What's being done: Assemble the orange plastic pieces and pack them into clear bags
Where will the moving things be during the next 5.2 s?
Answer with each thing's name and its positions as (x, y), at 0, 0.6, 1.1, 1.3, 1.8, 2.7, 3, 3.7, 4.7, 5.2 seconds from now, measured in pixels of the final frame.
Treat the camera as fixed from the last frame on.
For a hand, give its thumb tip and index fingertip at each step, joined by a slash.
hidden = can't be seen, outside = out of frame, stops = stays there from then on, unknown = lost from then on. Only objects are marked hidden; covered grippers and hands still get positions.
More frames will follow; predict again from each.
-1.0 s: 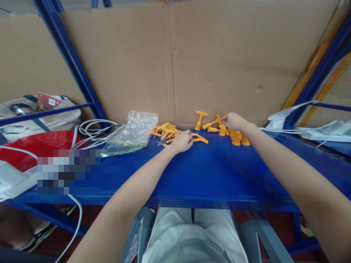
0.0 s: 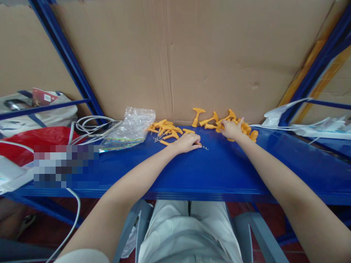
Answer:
orange T-handle corkscrew: (196, 145) (192, 141) (190, 133) stops
orange plastic sleeve: (219, 129) (213, 134) (212, 132) (210, 132) (205, 132) (203, 130) stops
left hand: (200, 145)/(197, 145) (190, 142)/(189, 140) (188, 136)/(185, 132) (188, 136)/(185, 132) (188, 135)/(188, 130) stops
right hand: (221, 128)/(219, 126) (213, 131)/(212, 127) (211, 135)/(207, 131) (209, 135)/(205, 130) (204, 134)/(201, 131) (205, 132)/(206, 128) (204, 130)/(207, 132) (205, 128)/(208, 134) (205, 132)/(206, 129) (203, 128)/(205, 131)

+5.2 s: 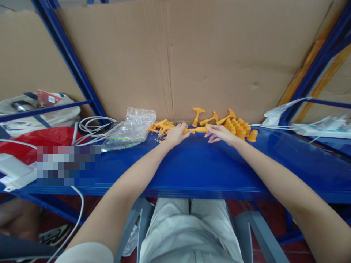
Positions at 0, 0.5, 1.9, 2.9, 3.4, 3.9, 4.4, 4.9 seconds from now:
orange T-handle corkscrew: (189, 131) (189, 131) (189, 131) (189, 132) (194, 132) (207, 120) (211, 117) (192, 108)
orange plastic sleeve: (202, 129) (202, 130) (202, 130) (201, 132) (201, 134) (211, 130) (212, 131) (189, 120)
left hand: (189, 132)/(186, 129) (190, 132)/(187, 129) (190, 132)/(187, 129) (190, 134)/(186, 130) (193, 134)/(193, 126) (184, 135)/(186, 128) (184, 137)/(184, 138) (187, 139)/(186, 142)
right hand: (203, 128)/(205, 131) (203, 128)/(207, 131) (204, 128)/(205, 132) (201, 132)/(200, 129) (200, 139)/(195, 137) (210, 131)/(206, 128) (210, 127)/(205, 124) (190, 117)/(186, 115)

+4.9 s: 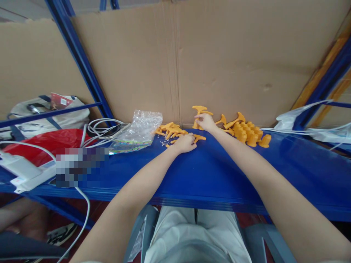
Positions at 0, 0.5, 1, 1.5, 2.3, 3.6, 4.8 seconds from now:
orange T-handle corkscrew with sleeve: (205, 115) (204, 116) (210, 120) stops
left hand: (194, 143)/(192, 145) (195, 144)/(193, 146) (195, 144)/(193, 146) (194, 144)/(193, 146) (194, 144)/(194, 148) (199, 144)/(196, 138) (193, 139)/(191, 136)
right hand: (197, 120)/(193, 117) (196, 123)/(191, 121) (200, 123)/(195, 120) (201, 123)/(195, 121) (232, 131)/(228, 129) (216, 142)/(221, 143) (219, 138)/(218, 135)

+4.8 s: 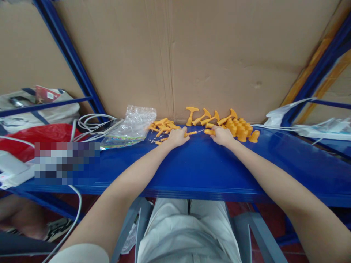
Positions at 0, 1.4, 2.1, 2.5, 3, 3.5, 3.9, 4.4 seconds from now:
orange plastic sleeve: (210, 132) (203, 132) stops
right hand: (212, 134)/(211, 131) (205, 135)/(204, 129) (204, 133)/(206, 132) (204, 125)/(207, 136) (204, 134)/(204, 132) (204, 135)/(204, 132) (203, 132)/(205, 134) (203, 130)/(206, 134)

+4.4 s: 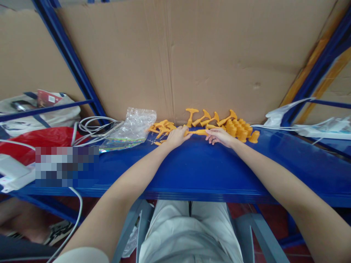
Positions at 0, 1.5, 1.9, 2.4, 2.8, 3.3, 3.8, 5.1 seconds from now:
orange T-handle corkscrew: (189, 133) (208, 120) (214, 117) (189, 111) (185, 112) (186, 112) (184, 112) (183, 112)
orange plastic sleeve: (202, 132) (211, 132) (208, 130) (184, 122) stops
left hand: (190, 134)/(187, 131) (180, 132)/(181, 128) (182, 137)/(182, 135) (184, 137)/(183, 136) (185, 138)/(183, 136) (185, 138)/(183, 136) (185, 138)/(183, 136) (178, 135)/(176, 129)
right hand: (203, 131)/(206, 135) (207, 132)/(204, 127) (210, 124)/(208, 123) (186, 118)/(186, 116) (184, 120)/(183, 118) (187, 119)/(182, 115) (185, 118)/(181, 115) (236, 128)/(236, 128)

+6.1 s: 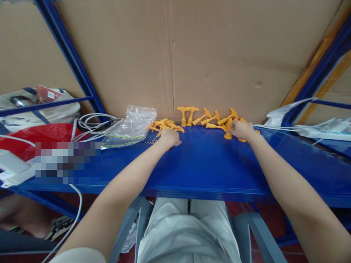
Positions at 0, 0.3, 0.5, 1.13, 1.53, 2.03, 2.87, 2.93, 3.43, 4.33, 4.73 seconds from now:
orange T-handle corkscrew: (178, 129) (178, 129) (180, 131) (193, 135) (190, 136) (190, 135) (190, 131) stops
orange plastic sleeve: (229, 134) (227, 135) (227, 135) (225, 135) (223, 135) (220, 134) (215, 132) (214, 132) (212, 131) (206, 131) (205, 128)
left hand: (180, 142)/(177, 139) (175, 145)/(179, 138) (177, 135)/(178, 131) (193, 134)/(199, 131) (187, 139)/(186, 135) (189, 137)/(184, 134) (186, 133)/(185, 130) stops

